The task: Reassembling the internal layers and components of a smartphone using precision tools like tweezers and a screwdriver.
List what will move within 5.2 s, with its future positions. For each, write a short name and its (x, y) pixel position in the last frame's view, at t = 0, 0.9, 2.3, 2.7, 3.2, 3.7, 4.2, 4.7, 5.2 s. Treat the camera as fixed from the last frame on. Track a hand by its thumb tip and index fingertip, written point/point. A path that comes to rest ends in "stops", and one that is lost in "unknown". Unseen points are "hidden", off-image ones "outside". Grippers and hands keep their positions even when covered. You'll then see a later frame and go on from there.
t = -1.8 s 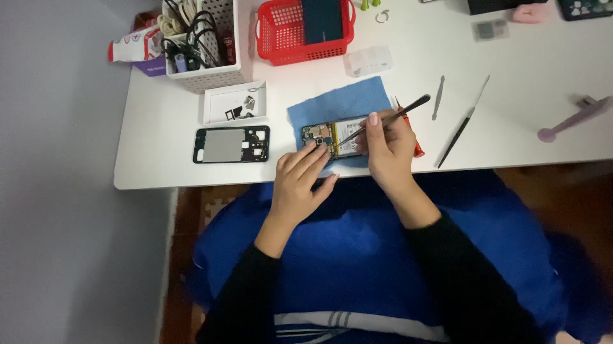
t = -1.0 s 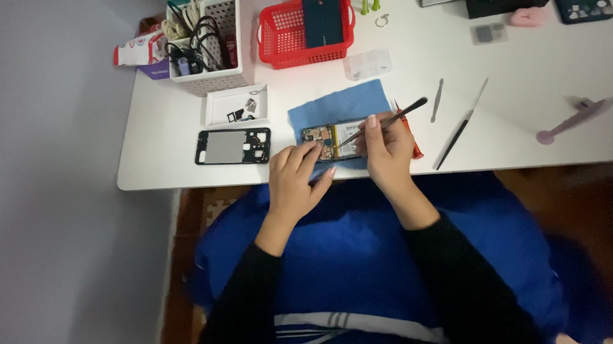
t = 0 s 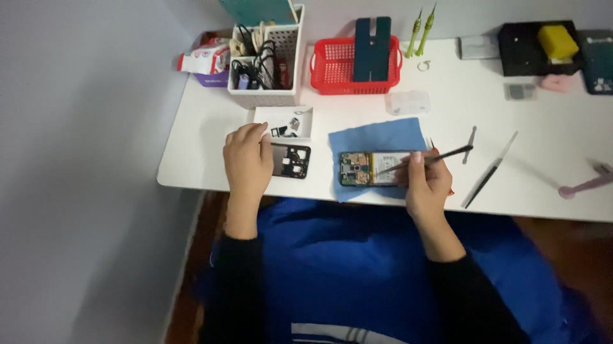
metal tweezers: (426, 161) (445, 171) (426, 151) (427, 150) (428, 150) (428, 148) stops
left hand: (267, 135)/(268, 125) (263, 153)/(236, 141) (262, 157)/(238, 145) (265, 156)/(241, 142) (265, 155)/(242, 142) (267, 156)/(245, 141) (267, 158)/(245, 141) (267, 158)/(246, 140) (295, 144)/(287, 139)
right hand: (418, 154)/(406, 161) (452, 150)/(427, 168) (422, 160)/(432, 152) stops

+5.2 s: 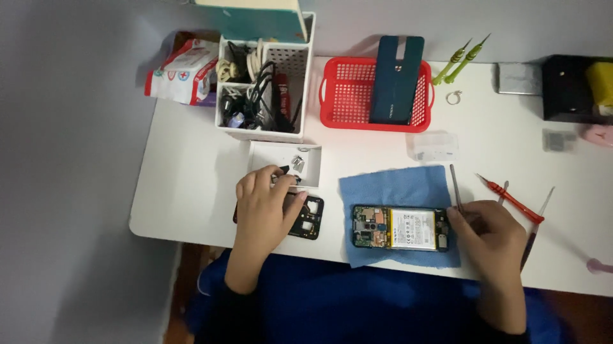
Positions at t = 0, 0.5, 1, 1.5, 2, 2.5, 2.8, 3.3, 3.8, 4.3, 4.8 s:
small metal bracket: hidden hidden hidden hidden (302, 169) (325, 191) (362, 225) (381, 229) (376, 235) (373, 228) (373, 227)
left hand: (303, 194)/(293, 184) (303, 192)/(292, 186) (297, 193)/(302, 168) (300, 173)/(303, 166) (302, 177)/(300, 171) (325, 199)/(330, 190) (360, 227)/(361, 215) (381, 227)/(373, 217) (379, 241)/(372, 225) (375, 234)/(369, 219) (374, 233)/(373, 218)

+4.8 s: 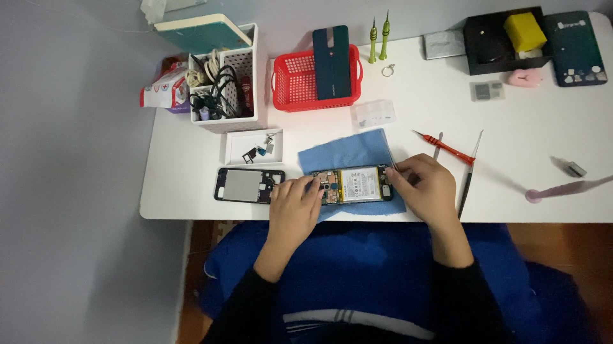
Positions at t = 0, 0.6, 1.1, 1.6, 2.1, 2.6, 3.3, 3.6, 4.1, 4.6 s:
left hand: (322, 192)/(320, 180) (322, 192)/(318, 182) (322, 193)/(318, 178) (332, 198)/(320, 182) (337, 201)/(319, 180) (347, 204)/(318, 182) (336, 205)/(317, 182) (327, 202)/(315, 180) (310, 195)/(309, 192) (314, 195)/(313, 191)

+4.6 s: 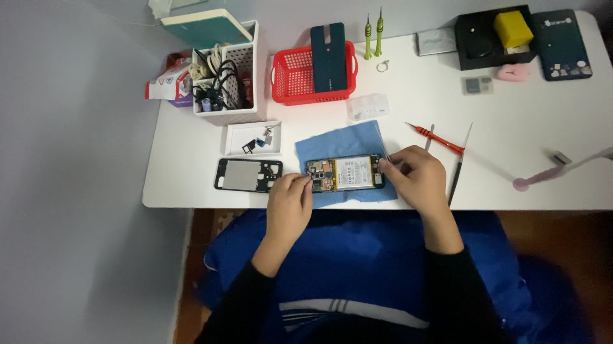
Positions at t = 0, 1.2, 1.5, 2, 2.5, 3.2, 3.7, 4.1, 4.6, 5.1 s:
small metal bracket: (312, 180) hidden hidden hidden hidden (318, 160) (315, 162) hidden hidden hidden
left hand: (309, 182)/(309, 179) (316, 180)/(313, 170) (318, 181)/(314, 171) (321, 176)/(313, 174) (320, 175)/(314, 170) (315, 162)/(310, 154) (314, 163)/(312, 160) (309, 162)/(310, 159) (267, 161)/(265, 156) (257, 158)/(257, 143)

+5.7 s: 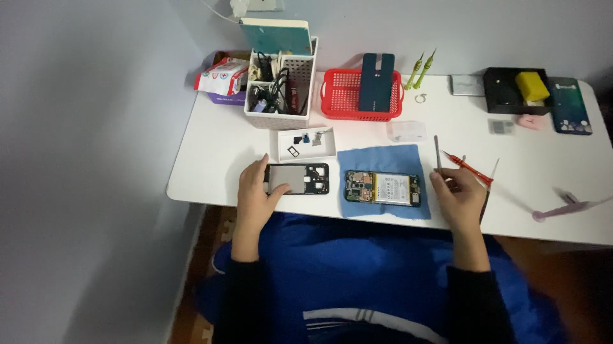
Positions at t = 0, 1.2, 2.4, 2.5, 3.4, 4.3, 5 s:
black phone midframe: (294, 179) (300, 197) (363, 205) (364, 204) (395, 177) (386, 175) (392, 195)
left hand: (288, 183)/(265, 154) (292, 218)/(287, 201) (362, 233)/(364, 222) (365, 233)/(367, 225) (357, 201)/(348, 170) (365, 190)/(358, 153) (366, 222)/(330, 152)
right hand: (434, 174)/(439, 170) (434, 178)/(435, 165) (363, 249)/(378, 210) (363, 249)/(383, 203) (419, 201)/(393, 161) (414, 196)/(387, 160) (420, 221)/(402, 176)

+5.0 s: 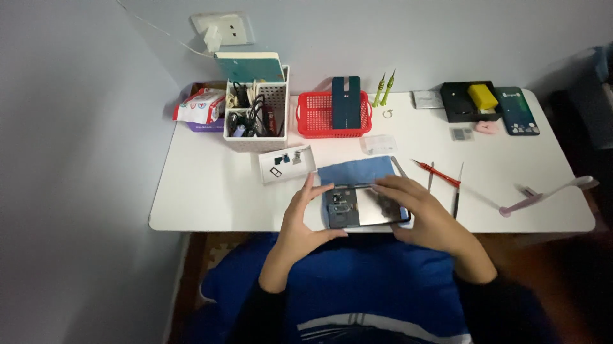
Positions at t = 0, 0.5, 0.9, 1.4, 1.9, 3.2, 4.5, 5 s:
opened phone with exposed battery: (364, 203) (364, 203) (364, 203) (364, 203) (361, 200) (362, 200) (370, 196) (388, 166)
black phone midframe: (368, 206) (364, 251) (339, 246) (293, 220) (279, 217) stops
left hand: (346, 234)/(306, 170) (329, 231)/(325, 223) (310, 219)/(308, 212) (263, 202)/(258, 200) (250, 197)/(246, 196) (357, 254)/(357, 228) (356, 251)/(357, 225) (355, 249)/(356, 226)
right hand: (397, 228)/(375, 188) (400, 272)/(362, 262) (371, 259)/(353, 263) (392, 217)/(393, 199) (377, 219)/(370, 184) (379, 222)/(367, 186) (379, 221)/(368, 179) (404, 190)/(393, 153)

